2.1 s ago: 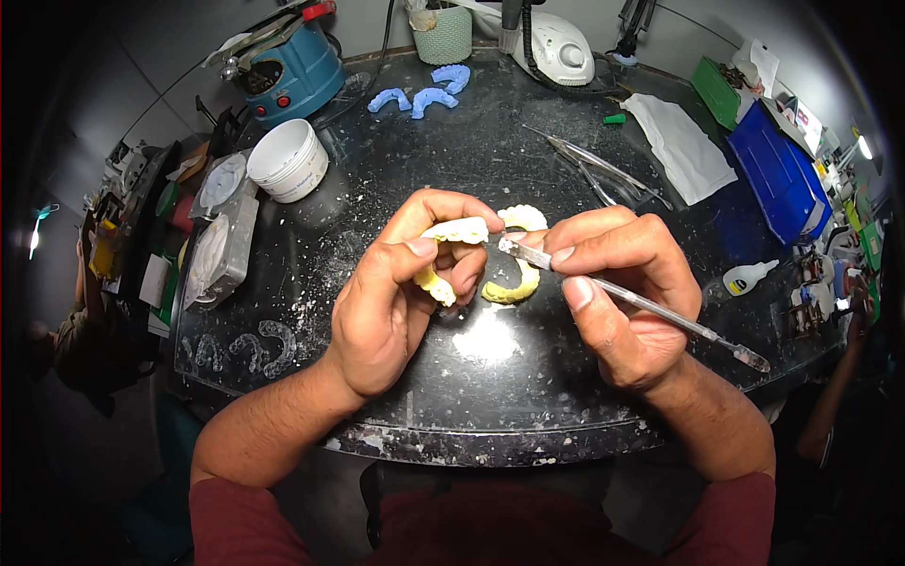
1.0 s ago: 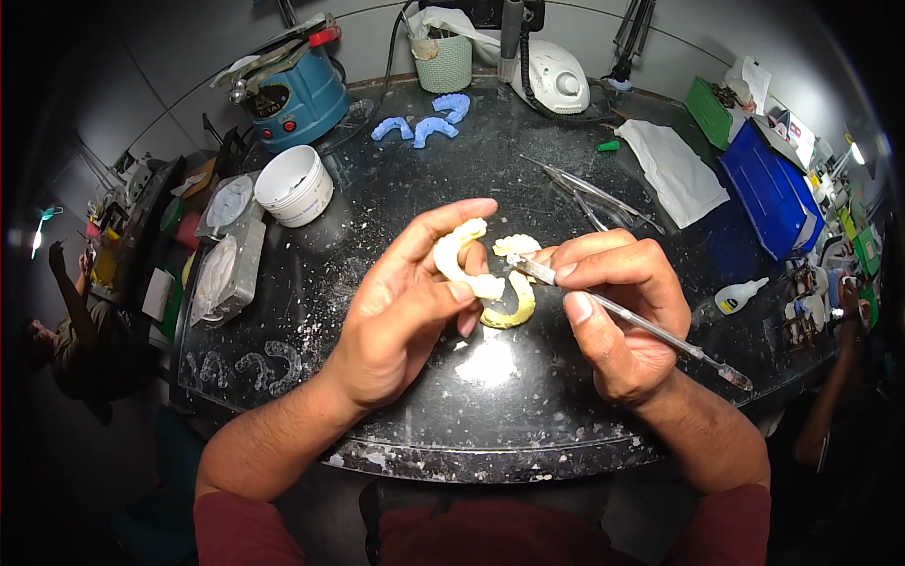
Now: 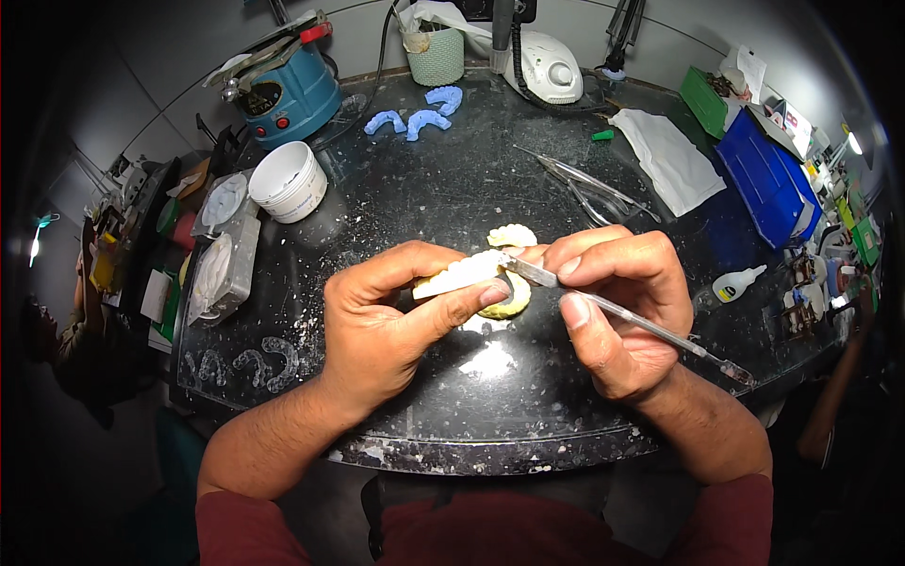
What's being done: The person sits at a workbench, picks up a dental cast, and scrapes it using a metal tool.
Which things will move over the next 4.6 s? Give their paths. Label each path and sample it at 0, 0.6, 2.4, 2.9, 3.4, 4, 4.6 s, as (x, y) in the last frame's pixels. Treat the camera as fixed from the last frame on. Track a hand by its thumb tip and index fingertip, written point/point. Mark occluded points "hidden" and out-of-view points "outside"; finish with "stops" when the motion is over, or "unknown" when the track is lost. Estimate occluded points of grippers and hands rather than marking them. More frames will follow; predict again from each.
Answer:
yellow dental cast, thin arch: (461, 273) (458, 266) (505, 257) (495, 224) (491, 224) (496, 196) (469, 201)
metal scraping tool: (629, 316) (626, 292) (600, 280) (605, 285) (606, 284) (608, 284) (615, 261)
left hand: (488, 296)/(481, 273) (481, 289)/(467, 270) (483, 271)/(501, 252) (448, 234)/(474, 210) (428, 231)/(470, 212) (457, 254)/(461, 196) (444, 227)/(444, 193)
right hand: (568, 301)/(576, 274) (582, 289)/(583, 257) (523, 269)/(523, 227) (520, 267)/(528, 229) (521, 267)/(527, 228) (545, 240)/(522, 199) (547, 219)/(540, 193)

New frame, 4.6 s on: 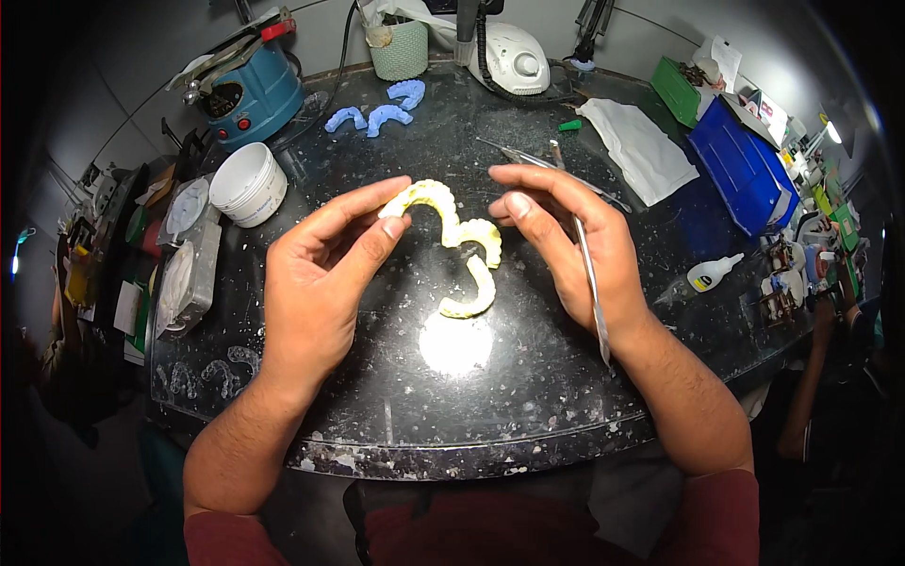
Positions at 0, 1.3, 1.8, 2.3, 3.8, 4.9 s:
yellow dental cast, thin arch: (427, 197) (444, 261) stops
yellow dental cast, thick arch: (478, 233) (445, 208) (455, 207) (453, 214) (459, 233) (426, 204)
left hand: (401, 225)/(402, 189) (397, 222)/(437, 233) (388, 231)/(439, 231) (383, 224)/(439, 239) (431, 270)/(444, 215) (421, 274)/(405, 228)
right hand: (511, 213)/(503, 185) (495, 247)/(491, 198) (497, 247)/(495, 201) (496, 258)/(495, 212) (504, 250)/(493, 197) (542, 256)/(515, 213)

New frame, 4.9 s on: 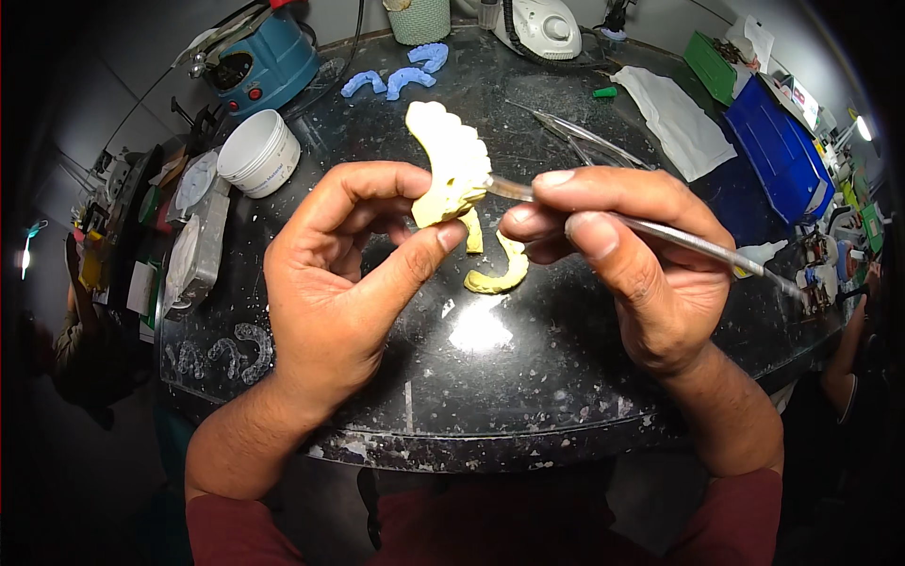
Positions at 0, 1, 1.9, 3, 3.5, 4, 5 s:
yellow dental cast, thick arch: (451, 160) (457, 187) (455, 183) (466, 180) (463, 182) stops
metal scraping tool: (651, 228) (645, 220) (650, 216) (658, 201) (649, 196) (656, 190) (657, 191)
left hand: (445, 242)/(427, 189) (481, 259)/(474, 201) (464, 267)/(466, 210) (470, 262)/(469, 209) (467, 260)/(465, 209) (470, 263)/(468, 214) (464, 257)/(466, 219)
right hand: (591, 221)/(559, 169) (602, 220)/(566, 197) (604, 211)/(568, 194) (609, 200)/(568, 187) (600, 196)/(561, 186) (622, 181)/(576, 175) (613, 188)/(564, 175)

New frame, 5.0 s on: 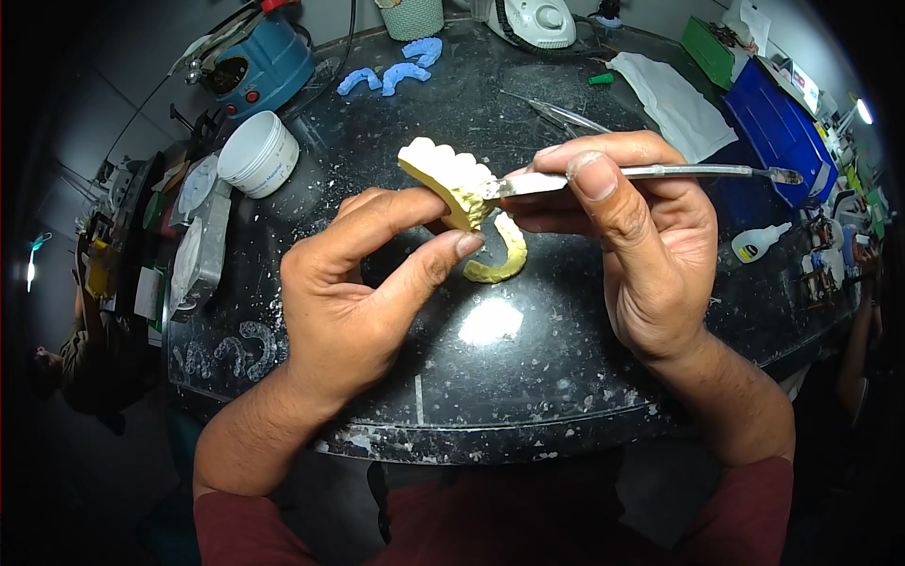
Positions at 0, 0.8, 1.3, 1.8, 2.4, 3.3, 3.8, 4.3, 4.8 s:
yellow dental cast, thick arch: (451, 178) (471, 191) (454, 175) (459, 203) (404, 189) (405, 193) stops
metal scraping tool: (648, 171) (608, 246) (628, 213) (614, 218) (605, 221) (604, 245) (607, 237) stops
left hand: (458, 247)/(459, 209) (484, 269)/(439, 161) (441, 225)/(421, 185) (463, 256)/(445, 206) (435, 239)/(374, 133) (430, 245)/(372, 125) (430, 241)/(375, 131) stops
right hand: (602, 171)/(552, 160) (512, 249)/(513, 197) (604, 197)/(555, 127) (549, 224)/(518, 183) (554, 229)/(546, 181) (547, 252)/(549, 230) (543, 247)/(541, 229) (542, 248)/(545, 227) (544, 243)/(542, 219)

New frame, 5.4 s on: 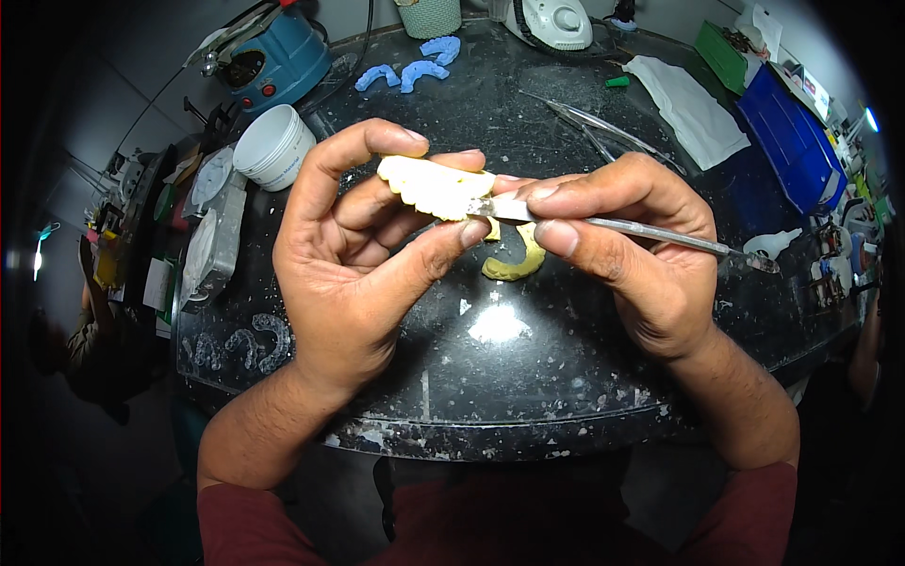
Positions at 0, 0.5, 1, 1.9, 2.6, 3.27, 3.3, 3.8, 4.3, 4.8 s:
yellow dental cast, thick arch: (436, 187) (440, 179) (440, 176) (451, 170) (441, 169) (443, 174) (443, 174) (443, 179) (438, 177) (449, 183)
metal scraping tool: (629, 228) (641, 242) (640, 230) (626, 201) (652, 250) (651, 247) (651, 247) (653, 256) (661, 246) (657, 255)
left hand: (458, 233)/(408, 127) (450, 227)/(419, 127) (453, 228)/(419, 109) (472, 223)/(440, 112) (434, 199)/(416, 120) (435, 203)/(422, 132) (436, 204)/(423, 132) (442, 212)/(428, 138) (443, 211)/(431, 117) (479, 245)/(436, 110)
right hand: (561, 237)/(558, 215) (572, 240)/(569, 212) (570, 237)/(563, 220) (565, 215)/(543, 189) (566, 236)/(576, 206) (560, 232)/(571, 209) (559, 232)/(570, 210) (553, 237)/(558, 221) (586, 230)/(591, 199) (587, 243)/(593, 206)

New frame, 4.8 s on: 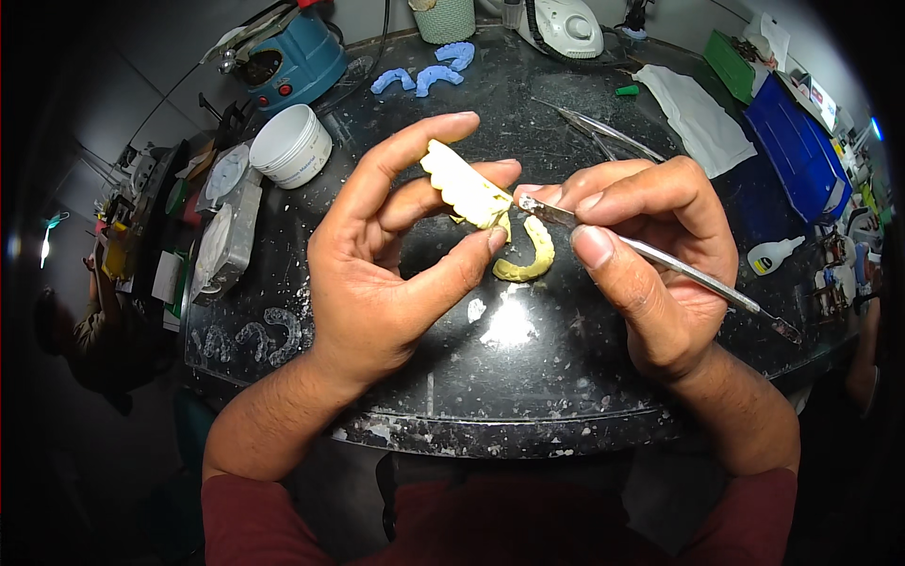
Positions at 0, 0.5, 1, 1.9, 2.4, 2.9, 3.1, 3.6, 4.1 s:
yellow dental cast, thick arch: (465, 185) (471, 214) (471, 241) (469, 246) (468, 226) (486, 173) (488, 171) (496, 163) (502, 159)
metal scraping tool: (662, 258) (649, 262) (645, 285) (642, 287) (671, 257) (661, 236) (663, 235) (692, 235) (665, 223)
left hand: (493, 245)/(454, 115) (492, 251)/(472, 185) (464, 253)/(475, 213) (465, 256)/(478, 215) (472, 242)/(473, 196) (442, 191)/(471, 150) (421, 187)/(473, 154) (425, 173)/(471, 157) (443, 180)/(468, 154)
right hand: (596, 245)/(602, 210) (573, 256)/(585, 229) (564, 277)/(580, 253) (557, 281)/(573, 257) (593, 242)/(602, 222) (582, 217)/(584, 182) (595, 214)/(582, 177) (644, 167)/(573, 141) (573, 202)/(561, 156)

